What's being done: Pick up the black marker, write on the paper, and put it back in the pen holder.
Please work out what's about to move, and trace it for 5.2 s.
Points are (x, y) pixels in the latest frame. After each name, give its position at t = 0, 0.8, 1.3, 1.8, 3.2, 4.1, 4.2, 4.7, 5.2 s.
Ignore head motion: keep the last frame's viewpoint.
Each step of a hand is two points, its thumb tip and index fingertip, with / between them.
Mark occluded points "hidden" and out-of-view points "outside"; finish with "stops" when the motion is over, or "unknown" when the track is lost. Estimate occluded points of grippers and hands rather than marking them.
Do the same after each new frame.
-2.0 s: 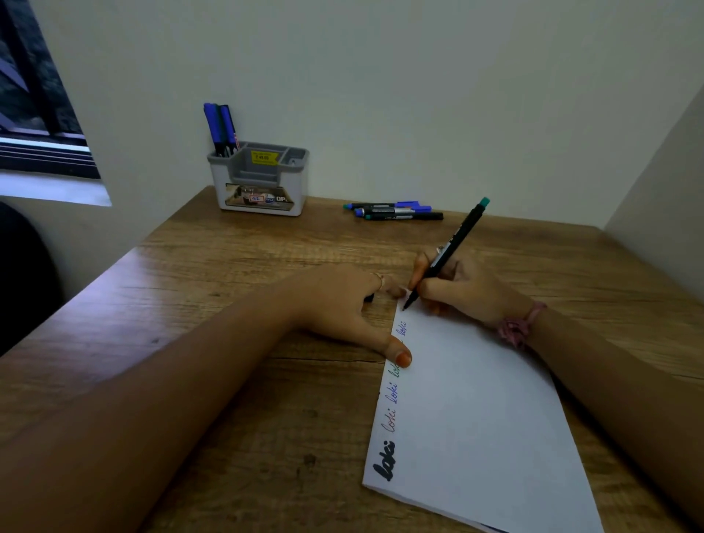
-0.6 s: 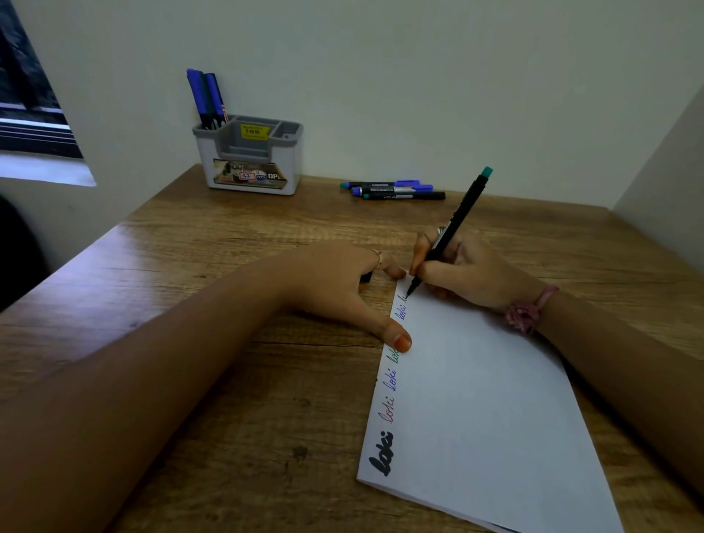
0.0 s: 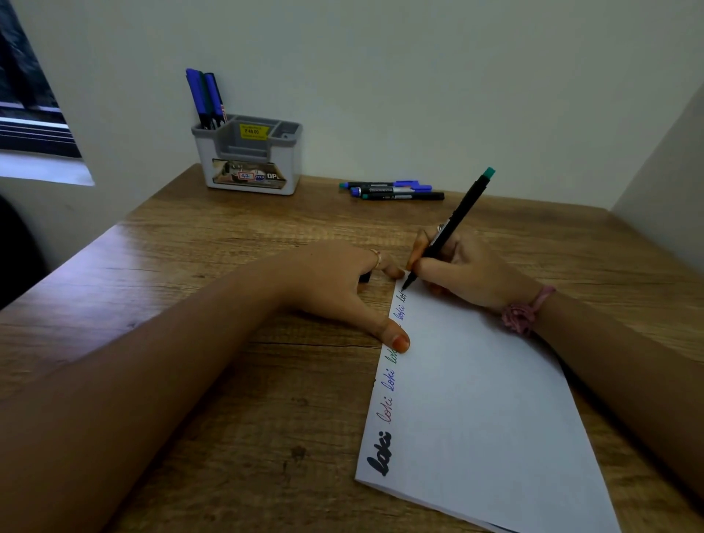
black marker with green end: (450, 226) (450, 224) (472, 225) (445, 247) (409, 220) (350, 198) (329, 192) (264, 93) (271, 100)
left hand: (409, 331)/(413, 268) (409, 334)/(393, 277) (405, 334)/(411, 223) (424, 303)/(413, 215) (366, 210)/(363, 202) (320, 173)/(321, 164) (302, 162)/(301, 155) (247, 57)/(236, 55) (267, 70)/(249, 63)
right hand: (410, 265)/(412, 263) (410, 262)/(411, 263) (433, 227)/(417, 238) (399, 254)/(403, 245) (423, 212)/(435, 233) (416, 248)/(423, 246) (415, 276)/(414, 262) (416, 279)/(406, 267) (415, 280)/(402, 267)

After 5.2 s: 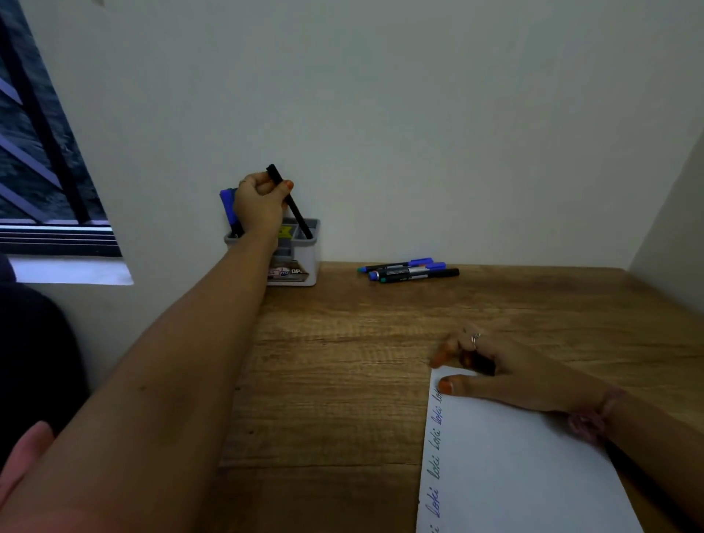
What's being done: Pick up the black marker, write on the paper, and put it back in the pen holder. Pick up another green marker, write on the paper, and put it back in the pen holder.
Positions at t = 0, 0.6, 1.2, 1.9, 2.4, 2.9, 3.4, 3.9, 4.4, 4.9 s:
black marker with green end: (292, 203) (304, 218) stops
black marker with green end: (419, 275) (419, 275) (419, 275) (422, 282) (399, 288) (458, 340) (471, 321) (524, 296) (546, 454) (530, 474)
left hand: (288, 183)/(272, 178) (288, 188)/(275, 186) (402, 264)/(400, 257) (402, 283)/(388, 277) (391, 261)/(381, 259) (436, 289)/(437, 278) (486, 328)/(493, 385) (452, 311)/(470, 360) (433, 523)/(443, 399) outside/(441, 404)
right hand: (443, 380)/(428, 362) (442, 381)/(429, 362) (442, 380)/(431, 363) (443, 381)/(430, 362) (462, 357)/(453, 358) (446, 356)/(428, 345) (460, 320)/(457, 345) (513, 290)/(499, 317) (521, 478)/(472, 511) outside

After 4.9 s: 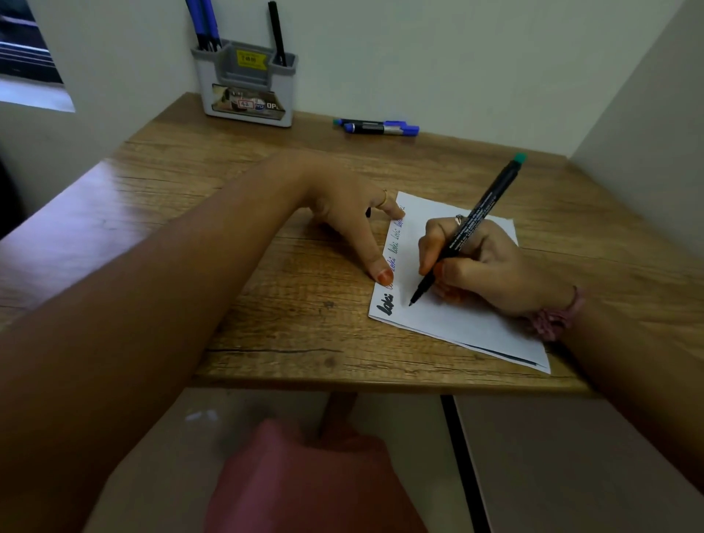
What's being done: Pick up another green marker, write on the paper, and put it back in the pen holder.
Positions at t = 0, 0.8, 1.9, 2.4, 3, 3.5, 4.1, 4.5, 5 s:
black marker with green end: (470, 225) (467, 237) (469, 227) (468, 226) (502, 85) (460, 126) (452, 131) (436, 138) (437, 140)
left hand: (390, 274)/(405, 213) (387, 281)/(402, 215) (384, 280)/(403, 215) (386, 282)/(403, 215) (406, 218)/(402, 122) (400, 200)/(397, 116) (403, 116)/(413, 84) (393, 93)/(401, 92) (397, 103)/(409, 95)
right hand: (429, 268)/(419, 268) (423, 278)/(411, 284) (423, 272)/(413, 278) (420, 268)/(411, 271) (458, 102)/(442, 106) (424, 129)/(427, 134) (460, 120)/(408, 111) (436, 129)/(428, 123) (432, 131)/(424, 123)

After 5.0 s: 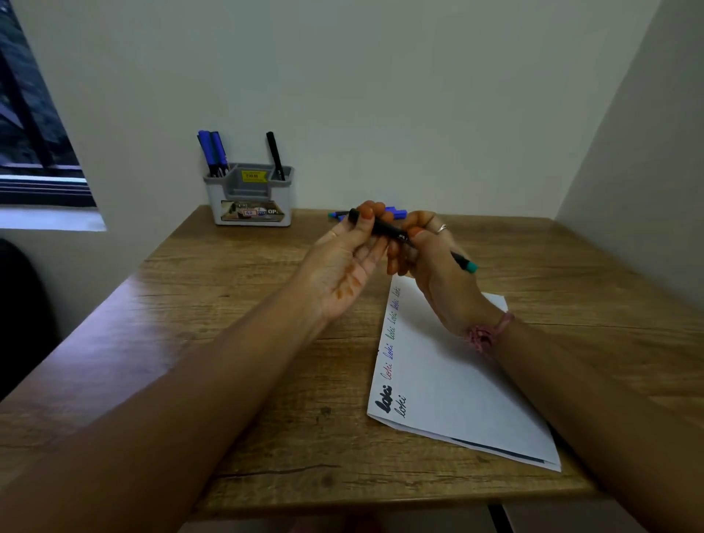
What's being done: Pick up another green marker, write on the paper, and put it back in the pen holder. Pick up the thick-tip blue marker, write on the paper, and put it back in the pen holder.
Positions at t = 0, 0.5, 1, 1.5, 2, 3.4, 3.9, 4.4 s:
black marker with green end: (411, 241) (295, 198) (255, 122) (272, 158) stops
thick blue marker: (374, 215) (374, 215) (374, 215) (374, 215) (374, 215) (408, 220) (410, 228) (439, 209)
left hand: (373, 213)/(383, 205) (263, 176)/(265, 171) (237, 92)/(226, 82) (271, 146)/(252, 140) (349, 186)/(347, 183) (400, 225)/(395, 219) (402, 234)/(420, 244) (351, 199)/(392, 255)
right hand: (407, 231)/(398, 226) (370, 307)/(365, 265) (371, 308)/(365, 268) (372, 305)/(361, 267) (369, 307)/(362, 268) (410, 215)/(406, 207) (401, 222)/(395, 232) (425, 209)/(420, 216)

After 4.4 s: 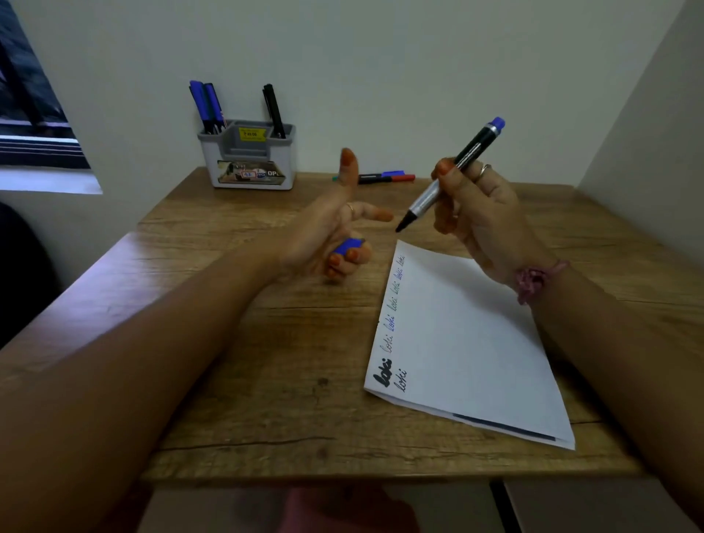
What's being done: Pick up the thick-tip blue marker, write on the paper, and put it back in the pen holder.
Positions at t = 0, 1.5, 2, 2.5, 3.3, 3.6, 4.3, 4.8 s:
thick blue marker: (452, 173) (456, 282) (456, 278) (460, 272) (458, 270) (455, 270) (457, 183) (457, 190)
left hand: (354, 153)/(399, 220) (391, 319)/(410, 270) (391, 320)/(410, 271) (390, 321)/(409, 271) (390, 295)/(407, 267) (390, 294)/(407, 265) (382, 243)/(384, 191) (383, 237)/(379, 175)
right hand: (438, 166)/(433, 174) (411, 342)/(400, 338) (408, 335)/(398, 331) (406, 331)/(396, 317) (406, 328)/(399, 322) (402, 327)/(399, 320) (427, 193)/(408, 196) (428, 197)/(430, 197)

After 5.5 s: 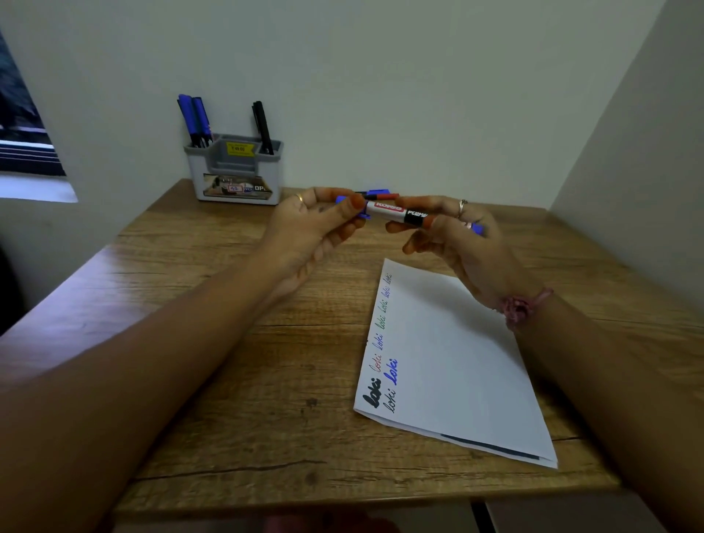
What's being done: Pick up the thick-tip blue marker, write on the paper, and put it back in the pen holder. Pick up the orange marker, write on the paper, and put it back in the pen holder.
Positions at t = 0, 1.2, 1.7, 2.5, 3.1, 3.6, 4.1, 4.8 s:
thick blue marker: (409, 217) (363, 218) (261, 139) (258, 126) (276, 139) stops
orange-capped marker: (370, 197) (370, 197) (370, 197) (370, 197) (370, 197) (363, 201) (371, 191) (382, 175)
left hand: (358, 200)/(353, 192) (355, 213)/(324, 177) (258, 131)/(216, 97) (262, 126)/(244, 83) (348, 177)/(353, 167) (344, 195)/(341, 194) (340, 197)/(348, 190) (356, 177)/(361, 173)
right hand: (418, 221)/(400, 205) (384, 221)/(382, 234) (373, 280)/(383, 278) (373, 278)/(383, 276) (373, 278)/(380, 276) (373, 279)/(384, 277) (374, 279)/(382, 278) (372, 277)/(390, 277)

